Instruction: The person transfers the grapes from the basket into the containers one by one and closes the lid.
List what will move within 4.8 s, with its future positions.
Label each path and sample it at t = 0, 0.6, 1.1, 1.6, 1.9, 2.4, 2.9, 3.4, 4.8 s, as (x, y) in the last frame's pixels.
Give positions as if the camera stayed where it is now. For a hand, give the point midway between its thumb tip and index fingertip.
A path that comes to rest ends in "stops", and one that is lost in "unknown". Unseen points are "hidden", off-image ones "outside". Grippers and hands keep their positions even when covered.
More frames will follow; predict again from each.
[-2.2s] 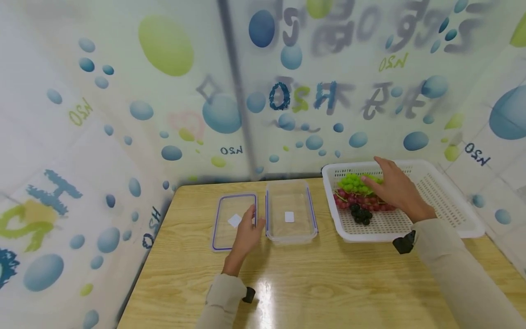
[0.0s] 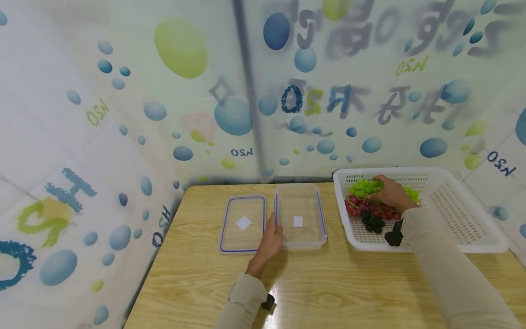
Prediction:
green grape bunch: (366, 188) (366, 188) (369, 181) (365, 176) (357, 172) (343, 170) (323, 176) (308, 183) (292, 202)
right hand: (367, 188) (370, 188) (373, 179) (370, 172) (361, 167) (347, 164) (324, 170) (309, 177) (294, 194)

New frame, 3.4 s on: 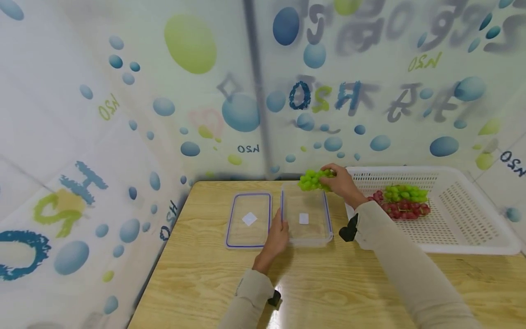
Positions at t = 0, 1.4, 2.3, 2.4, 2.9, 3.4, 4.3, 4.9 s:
green grape bunch: (315, 180) (298, 199) (304, 201) stops
green grape bunch: (406, 194) (406, 194) (406, 194) (406, 194) (406, 194) (406, 194) (393, 192) (392, 190)
right hand: (316, 175) (300, 191) (307, 180) (312, 177) (359, 172) (391, 176) (400, 183) (393, 195)

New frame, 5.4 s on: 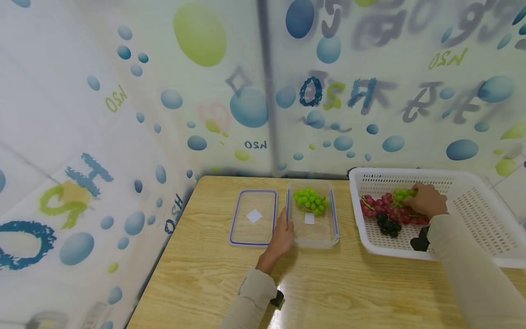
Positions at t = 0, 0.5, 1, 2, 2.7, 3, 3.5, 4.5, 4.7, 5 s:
green grape bunch: (405, 196) (406, 195) (409, 187) (391, 171) (348, 179) (334, 182) (317, 190) (304, 203) (304, 204) (302, 208)
right hand: (406, 198) (406, 197) (408, 188) (386, 169) (345, 175) (330, 179) (315, 186) (305, 199) (304, 201) (304, 205)

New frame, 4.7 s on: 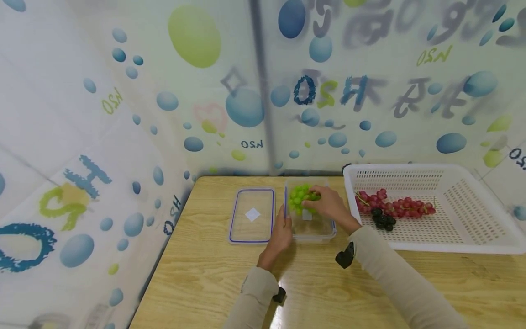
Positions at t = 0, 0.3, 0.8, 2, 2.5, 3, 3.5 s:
green grape bunch: (301, 200) (299, 204) (298, 204) (303, 209) (308, 211) stops
right hand: (301, 197) (301, 201) (300, 201) (307, 198) (320, 187) (342, 177) (376, 180)

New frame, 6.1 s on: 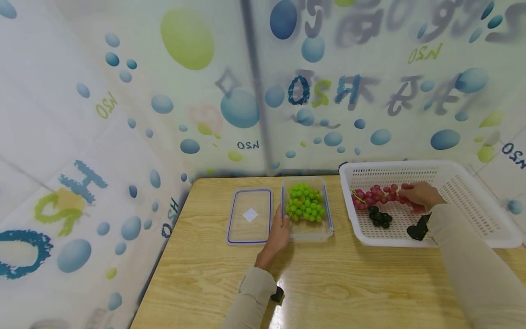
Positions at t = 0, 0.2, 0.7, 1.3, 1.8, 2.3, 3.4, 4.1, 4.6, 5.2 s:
long red grape bunch: hidden (393, 188) (391, 176) (385, 170) (373, 166) (359, 167) (323, 185) (310, 205) (303, 219) (301, 222)

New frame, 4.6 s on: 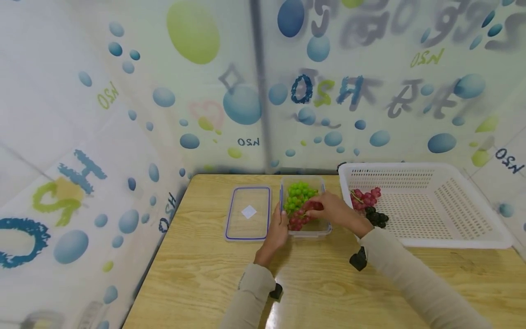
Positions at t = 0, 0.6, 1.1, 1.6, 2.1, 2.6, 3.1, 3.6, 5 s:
right hand: (303, 214) (303, 212) (309, 211) (308, 209) (319, 193) (339, 177) (352, 177) (359, 191) (351, 201)

